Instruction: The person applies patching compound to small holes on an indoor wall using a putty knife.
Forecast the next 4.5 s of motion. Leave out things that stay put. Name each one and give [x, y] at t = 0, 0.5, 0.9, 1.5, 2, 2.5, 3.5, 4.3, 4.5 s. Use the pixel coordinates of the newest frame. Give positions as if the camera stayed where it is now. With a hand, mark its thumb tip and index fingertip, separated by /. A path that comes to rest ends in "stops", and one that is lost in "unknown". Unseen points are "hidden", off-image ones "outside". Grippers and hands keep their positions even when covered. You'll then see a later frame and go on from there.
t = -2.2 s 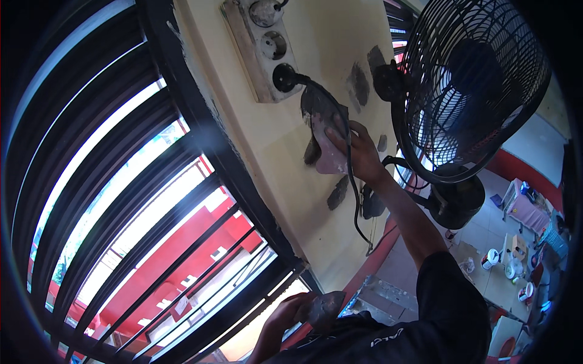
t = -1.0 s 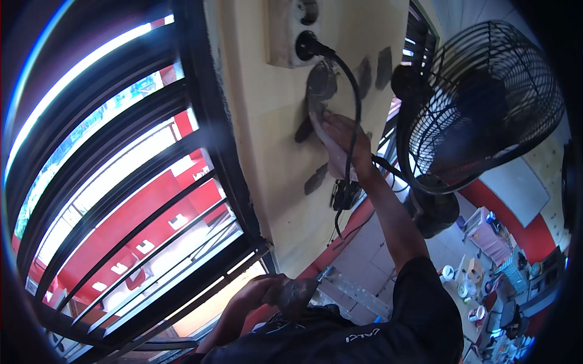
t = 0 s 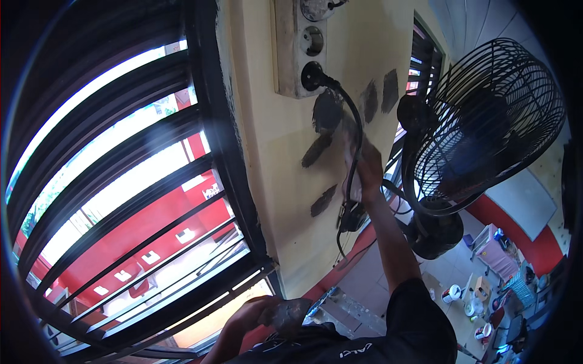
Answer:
wide putty knife with pink-red handle: [352, 150] [345, 131] [339, 170] [328, 136] [367, 125] [345, 148] [343, 128] [388, 249] [386, 276]
smaller metal putty knife smeared with compound: [286, 315] [288, 318] [297, 302] [284, 308] [289, 309] [290, 309] [289, 311] [297, 301] [302, 294]
left hand: [272, 302]/[281, 302] [274, 304]/[283, 306] [281, 289]/[282, 293] [265, 299]/[275, 298] [269, 297]/[279, 297] [273, 300]/[283, 298] [269, 300]/[278, 299] [280, 297]/[283, 298] [281, 285]/[289, 284]
right hand: [351, 159]/[346, 143] [344, 140]/[339, 121] [344, 175]/[334, 166] [335, 139]/[331, 123] [359, 137]/[360, 118] [343, 142]/[337, 125] [343, 135]/[339, 115] [382, 255]/[386, 243] [384, 281]/[386, 270]

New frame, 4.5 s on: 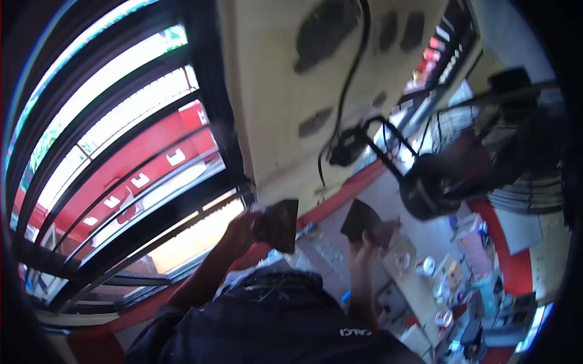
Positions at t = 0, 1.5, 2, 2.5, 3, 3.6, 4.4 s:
wide putty knife with pink-red handle: [369, 226] [315, 251] [360, 218] [377, 213] [399, 74] [369, 45] [360, 40]
smaller metal putty knife smeared with compound: [276, 225] [281, 223] [277, 220] [265, 227] [271, 230] [252, 229] [252, 228]
left hand: [256, 210]/[264, 212] [268, 205]/[283, 208] [257, 200]/[267, 198] [255, 220]/[257, 213] [251, 210]/[263, 211] [235, 214]/[245, 217] [235, 209]/[246, 219]
right hand: [366, 231]/[371, 219] [318, 259]/[319, 244] [354, 233]/[356, 224] [370, 230]/[381, 215] [390, 80]/[397, 71] [362, 55]/[366, 39] [362, 57]/[363, 41]

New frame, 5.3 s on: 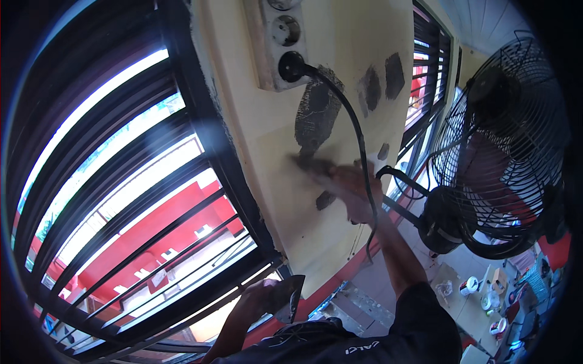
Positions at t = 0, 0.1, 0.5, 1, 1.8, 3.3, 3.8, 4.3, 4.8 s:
wide putty knife with pink-red handle: [335, 182] [350, 152] [338, 183] [345, 121] [328, 133] [339, 204] [390, 277] [371, 289] [334, 266]
smaller metal putty knife smeared with compound: [286, 296] [289, 294] [283, 296] [278, 297] [281, 294] [284, 293] [301, 281] [304, 279] [297, 267]
left hand: [273, 288]/[278, 288] [272, 279]/[283, 285] [271, 293]/[274, 288] [266, 291]/[271, 291] [270, 286]/[276, 285] [272, 279]/[282, 280] [287, 271]/[290, 269] [290, 272]/[292, 268] [278, 260]/[281, 254]
right hand: [337, 193]/[328, 177] [354, 164]/[347, 145] [342, 198]/[335, 186] [342, 128]/[343, 108] [331, 144]/[333, 124] [344, 219]/[343, 203] [385, 285]/[380, 276] [366, 288]/[364, 279] [351, 275]/[345, 266]

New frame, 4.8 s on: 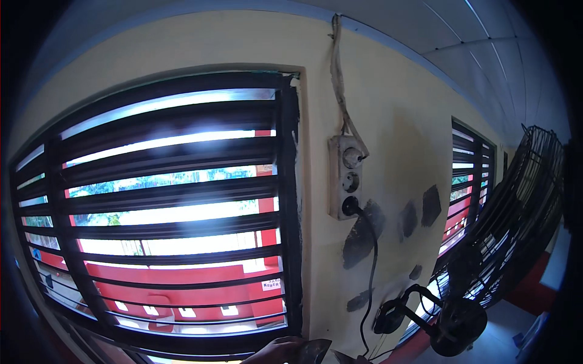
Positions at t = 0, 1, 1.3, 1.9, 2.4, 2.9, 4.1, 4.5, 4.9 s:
wide putty knife with pink-red handle: [344, 359] outside outside outside outside outside [413, 345] [408, 286] [386, 259]
smaller metal putty knife smeared with compound: [312, 352] [312, 360] [311, 356] outside outside outside outside outside outside
left hand: [298, 342]/[302, 339] [302, 348]/[307, 344] [300, 337]/[304, 339] [315, 347]/[320, 349] [316, 347]/[321, 351] [315, 348]/[319, 352] [313, 354]/[316, 361] [307, 358]/[310, 363] outside
right hand: outside/[354, 360] outside outside outside/[405, 348] outside/[385, 353] outside/[387, 352] [403, 357]/[408, 350] [400, 297]/[403, 288] [379, 264]/[386, 251]

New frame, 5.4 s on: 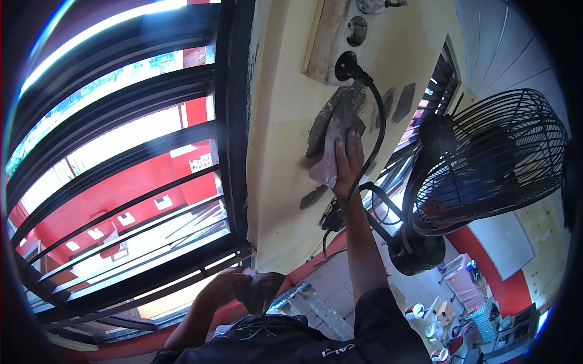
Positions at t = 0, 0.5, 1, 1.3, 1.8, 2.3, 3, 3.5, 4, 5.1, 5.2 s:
wide putty knife with pink-red handle: [335, 144] [363, 142] [329, 164] [338, 129] [346, 129] [348, 195] [363, 234] [351, 244] [362, 137] [337, 135] [335, 145]
smaller metal putty knife smeared with compound: [260, 290] [259, 289] [261, 291] [261, 291] [265, 292] [261, 290] [256, 289] [255, 276] [240, 282] [247, 284] [246, 284]
left hand: [248, 278]/[249, 279] [247, 276]/[251, 277] [251, 276]/[254, 278] [251, 288]/[252, 286] [254, 279]/[255, 280] [252, 276]/[252, 282] [242, 268]/[251, 271] [240, 260]/[250, 260] [231, 272]/[235, 267] [238, 274]/[243, 276] [238, 276]/[243, 278]
right hand: [331, 156]/[337, 139] [346, 154]/[364, 136] [321, 180]/[328, 158] [333, 153]/[343, 120] [338, 150]/[347, 121] [342, 209]/[353, 190] [360, 245]/[366, 233] [346, 251]/[355, 245] [358, 141]/[368, 126] [337, 126]/[344, 106] [335, 132]/[343, 110]

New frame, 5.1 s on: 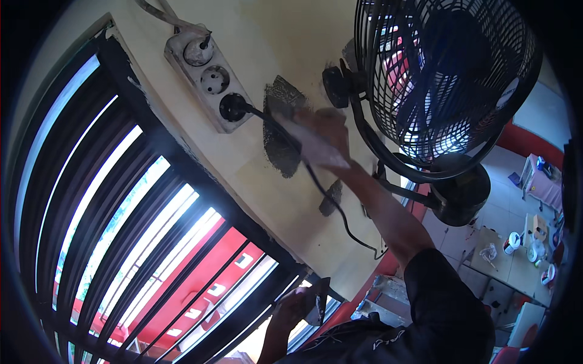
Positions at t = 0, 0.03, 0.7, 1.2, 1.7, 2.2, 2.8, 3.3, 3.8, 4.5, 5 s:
wide putty knife with pink-red handle: [308, 139] [310, 149] [312, 175] [314, 164] [396, 255] [404, 258] [387, 268] [380, 277] [380, 285] [402, 253] [398, 211]
smaller metal putty knife smeared with compound: [314, 299] [314, 300] [314, 300] [315, 302] [320, 296] [322, 279] [335, 291] [332, 294] [335, 282] [339, 289] [336, 290]
left hand: [302, 294]/[310, 294] [304, 296]/[310, 295] [298, 296]/[306, 294] [300, 298]/[309, 298] [306, 292]/[309, 286] [301, 272]/[306, 267] [314, 279]/[321, 275] [318, 283]/[324, 284] [318, 283]/[322, 283] [329, 294]/[330, 287] [320, 290]/[326, 287]
right hand: [304, 131]/[294, 112] [305, 137]/[293, 118] [310, 167]/[298, 153] [313, 165]/[307, 145] [396, 255]/[393, 248] [404, 267]/[401, 254] [390, 280]/[386, 254] [383, 290]/[378, 268] [382, 293]/[380, 272] [408, 261]/[403, 254] [391, 226]/[391, 224]

